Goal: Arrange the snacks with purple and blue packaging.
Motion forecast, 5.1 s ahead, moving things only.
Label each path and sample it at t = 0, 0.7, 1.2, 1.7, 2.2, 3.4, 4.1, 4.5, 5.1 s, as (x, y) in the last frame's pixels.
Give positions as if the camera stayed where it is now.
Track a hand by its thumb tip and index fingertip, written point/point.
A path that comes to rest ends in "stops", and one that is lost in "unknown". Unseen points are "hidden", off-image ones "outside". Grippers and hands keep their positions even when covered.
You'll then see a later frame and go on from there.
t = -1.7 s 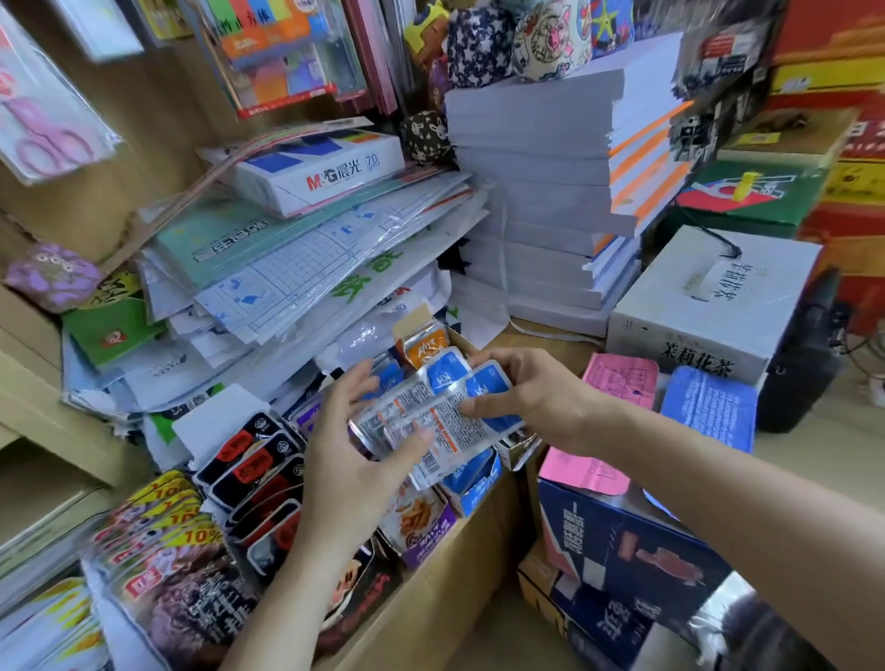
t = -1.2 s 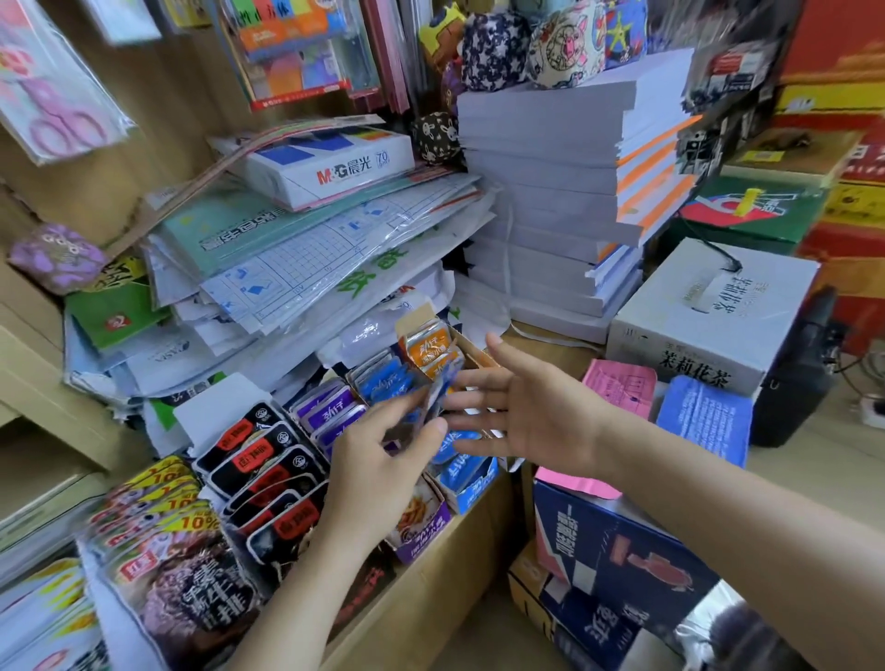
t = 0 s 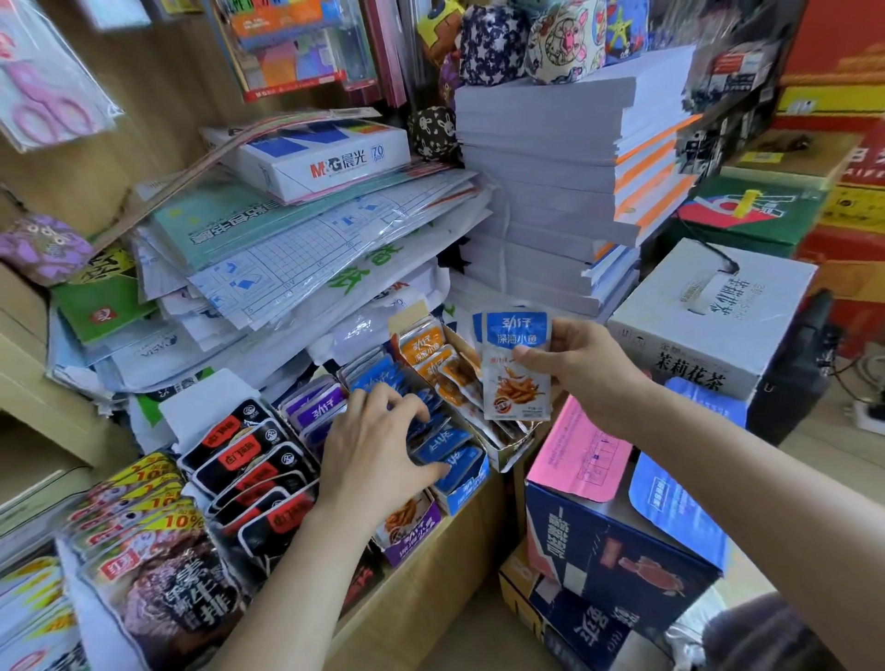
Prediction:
pair of blue snack packets: (514, 364) (499, 376) (444, 385) (416, 397) (422, 399) (410, 413) (413, 418) (420, 422) hidden
blue snack packet: hidden hidden hidden hidden hidden hidden (485, 383) (489, 376) (461, 392)
left hand: (455, 461)/(427, 414) (384, 399)/(386, 397) (384, 392)/(384, 385) (372, 400)/(385, 383) (403, 409)/(395, 388) (412, 413)/(403, 403) (400, 421)/(392, 406) (411, 410)/(415, 405) (430, 417)/(411, 422)
right hand: (515, 352)/(509, 341) (500, 362)/(497, 346) (446, 374)/(440, 355) (425, 391)/(420, 372) (445, 395)/(435, 360) (440, 426)/(445, 421) (514, 350)/(513, 357) (524, 343)/(522, 362) (501, 374)/(497, 387)

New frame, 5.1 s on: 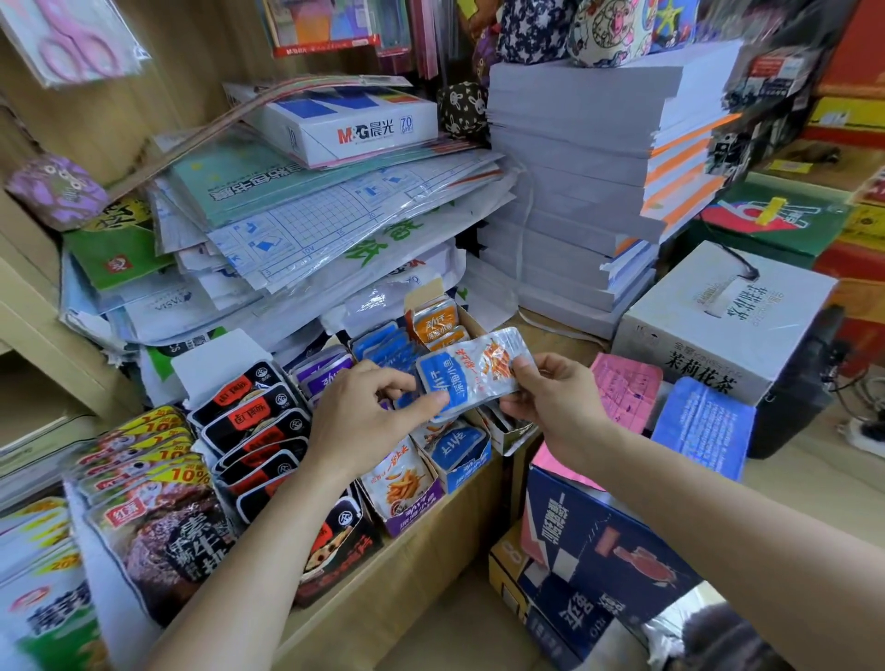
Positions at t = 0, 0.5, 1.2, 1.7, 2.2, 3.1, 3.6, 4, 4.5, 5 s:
blue snack packet: (474, 372) (421, 360) (388, 359) (403, 364) (403, 370) hidden hidden hidden hidden hidden
blue snack packet: hidden hidden hidden hidden hidden hidden hidden (446, 413) (474, 399) (483, 335)
left hand: (445, 393)/(422, 397) (398, 372)/(384, 355) (365, 356)/(367, 332) (390, 370)/(401, 343) (412, 371)/(408, 356) (422, 405)/(424, 379) (399, 376)/(407, 364) (407, 385)/(413, 367) (413, 392)/(419, 370) (441, 366)/(428, 324)
right hand: (515, 358)/(509, 371) (479, 415)/(481, 397) (458, 423)/(456, 411) (459, 423)/(455, 410) (461, 410)/(457, 405) (458, 410)/(457, 410) (456, 390)/(454, 394) (496, 410)/(492, 409) (482, 398)/(483, 394) (530, 347)/(516, 344)

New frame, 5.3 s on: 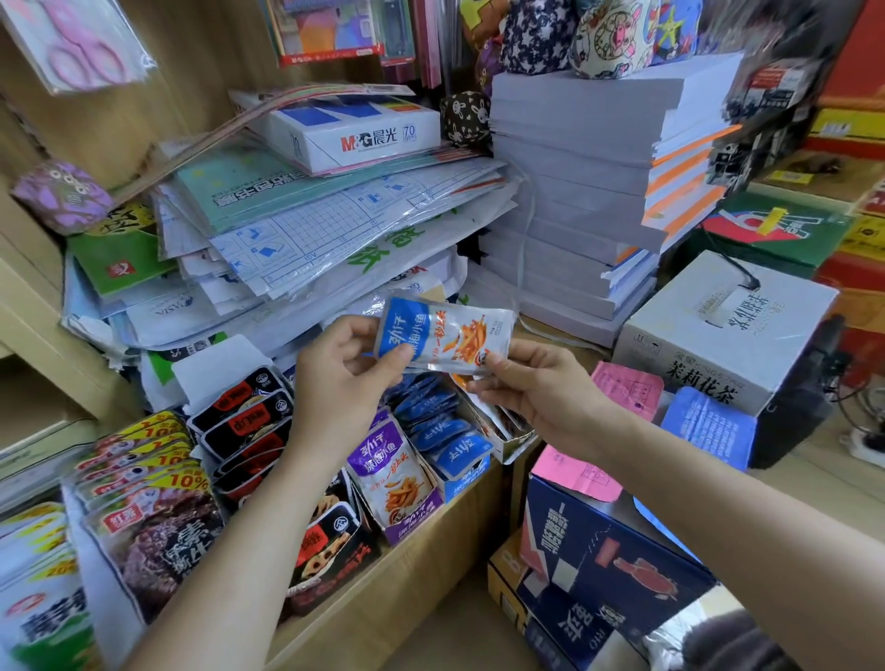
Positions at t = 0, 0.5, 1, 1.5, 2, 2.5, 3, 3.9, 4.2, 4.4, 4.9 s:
blue snack packet: (445, 336) (374, 338) (400, 371) (401, 367) (398, 367) (398, 367) hidden hidden hidden hidden hidden
left hand: (407, 348)/(395, 336) (348, 344)/(350, 322) (384, 368)/(394, 349) (389, 369)/(396, 363) (381, 365)/(384, 360) (383, 360)/(384, 352) (382, 365)/(389, 357) (431, 428)/(423, 427) (455, 435)/(431, 415) (429, 421)/(418, 416) (420, 409)/(411, 414)
right hand: (489, 360)/(472, 357) (439, 423)/(416, 376) (442, 427)/(420, 390) (438, 384)/(435, 384) (438, 380)/(448, 392) (430, 383)/(425, 377) (437, 365)/(431, 363) (472, 435)/(457, 414) (451, 404)/(454, 404) (450, 403)/(449, 392) (475, 462)/(463, 445)

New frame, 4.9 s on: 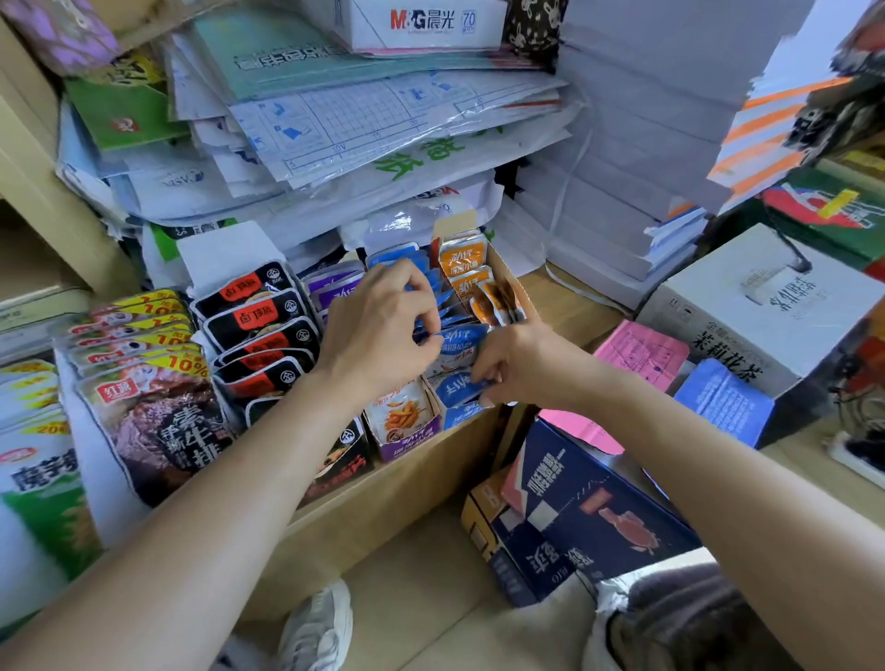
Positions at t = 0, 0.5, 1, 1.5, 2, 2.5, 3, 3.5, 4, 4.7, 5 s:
small bunch of blue snack packets: hidden hidden hidden hidden hidden (471, 344) (467, 342) (477, 364) (466, 361) (468, 348) (471, 351)
left hand: (436, 333)/(427, 337) (447, 339)/(433, 337) (447, 338)/(434, 315) (445, 340)/(429, 320) (439, 327)/(422, 317) (440, 314)/(427, 314) (466, 330)/(468, 292) (449, 336)/(457, 330) (480, 385)/(474, 322) (453, 368)/(478, 363) (451, 393)/(474, 361)
right hand: (482, 396)/(472, 379) (479, 362)/(475, 361) (487, 350)/(495, 335) (483, 404)/(481, 383) (486, 372)/(484, 373) (500, 325)/(499, 323) (491, 323)/(503, 319) (494, 344)/(494, 319) (479, 343)/(497, 335) (481, 431)/(471, 409) (492, 439)/(487, 438)

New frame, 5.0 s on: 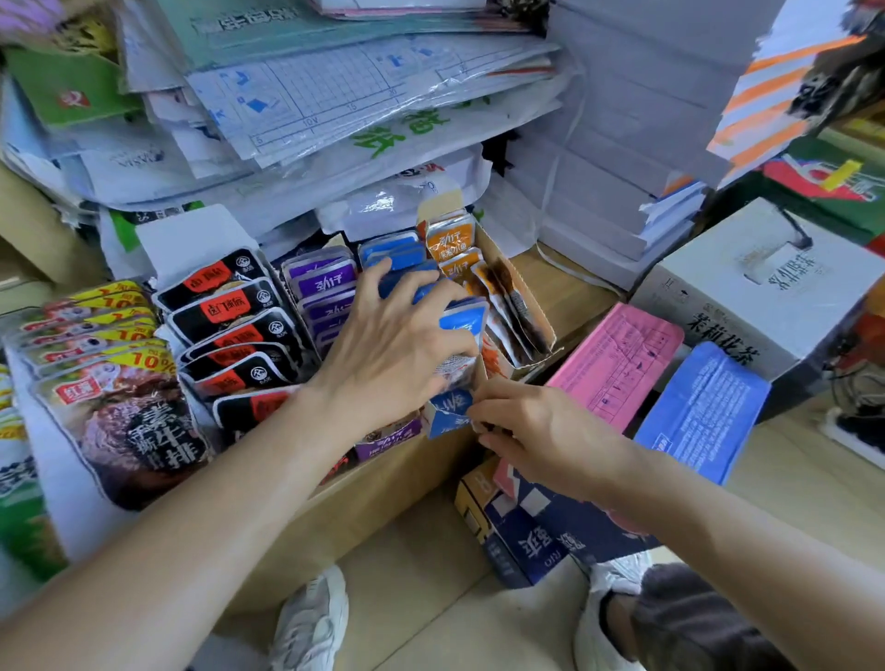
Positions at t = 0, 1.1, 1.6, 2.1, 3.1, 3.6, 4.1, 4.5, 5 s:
display box of blue snack packets: (430, 350) (456, 381) (464, 381) (461, 372) (453, 371) (456, 359) (490, 344) (485, 329) (495, 328)
small bunch of blue snack packets: (458, 339) (491, 398) (496, 403) (489, 394) (485, 360) (472, 326) (476, 301) (478, 293) (501, 300)
left hand: (438, 383)/(460, 350) (490, 414)/(510, 389) (495, 409)/(520, 389) (484, 382)/(512, 373) (482, 402)/(470, 280) (488, 377)/(437, 232) (501, 339)/(470, 292) (490, 316)/(476, 289) (510, 312)/(502, 238)
right hand: (481, 430)/(475, 429) (485, 449)/(483, 441) (482, 472)/(472, 438) (474, 459)/(483, 425) (442, 466)/(483, 464) (464, 453)/(501, 458) (536, 405)/(560, 331) (514, 390)/(537, 315) (550, 376)/(534, 338)

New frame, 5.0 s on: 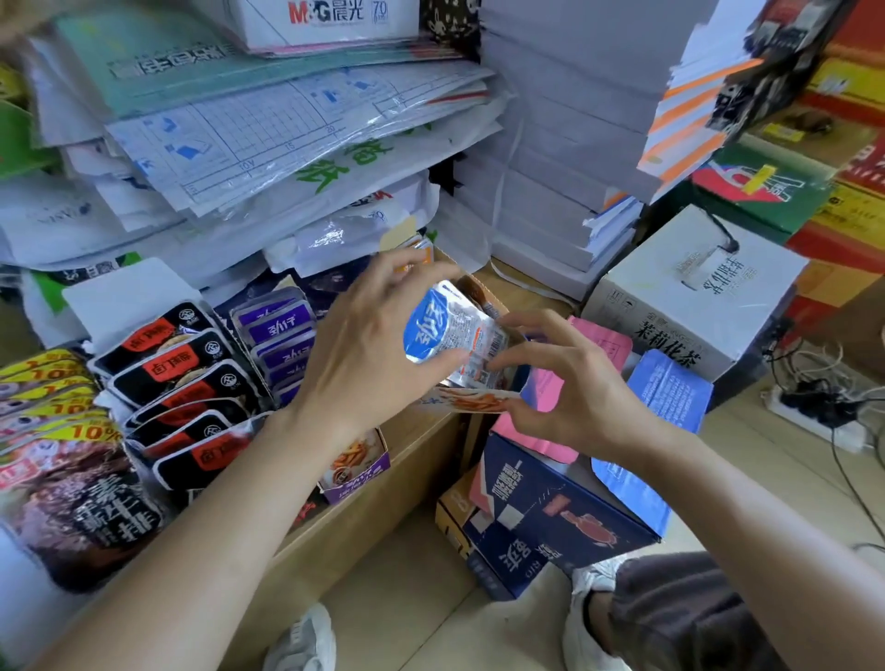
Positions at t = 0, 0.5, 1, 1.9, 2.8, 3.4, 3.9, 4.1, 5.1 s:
display box of blue snack packets: (451, 362) (446, 358) (456, 348) (499, 448) (439, 610) (441, 632) (434, 642) (436, 635) (427, 646)
small bunch of blue snack packets: (454, 336) (458, 326) (456, 298) (512, 343) (448, 552) (449, 568) (451, 564) (452, 557) (428, 598)
left hand: (463, 348)/(449, 276) (466, 330)/(450, 281) (448, 299)/(449, 265) (503, 336)/(497, 342) (466, 605)/(465, 500) (471, 626)/(463, 541) (465, 564)/(441, 480) (464, 566)/(436, 489) (423, 516)/(412, 526)
right hand: (509, 402)/(490, 368) (480, 405)/(501, 322) (493, 350)/(494, 332) (534, 354)/(468, 378) (469, 496)/(439, 481) (472, 522)/(442, 494) (456, 552)/(430, 519) (455, 551)/(425, 516) (450, 571)/(433, 527)

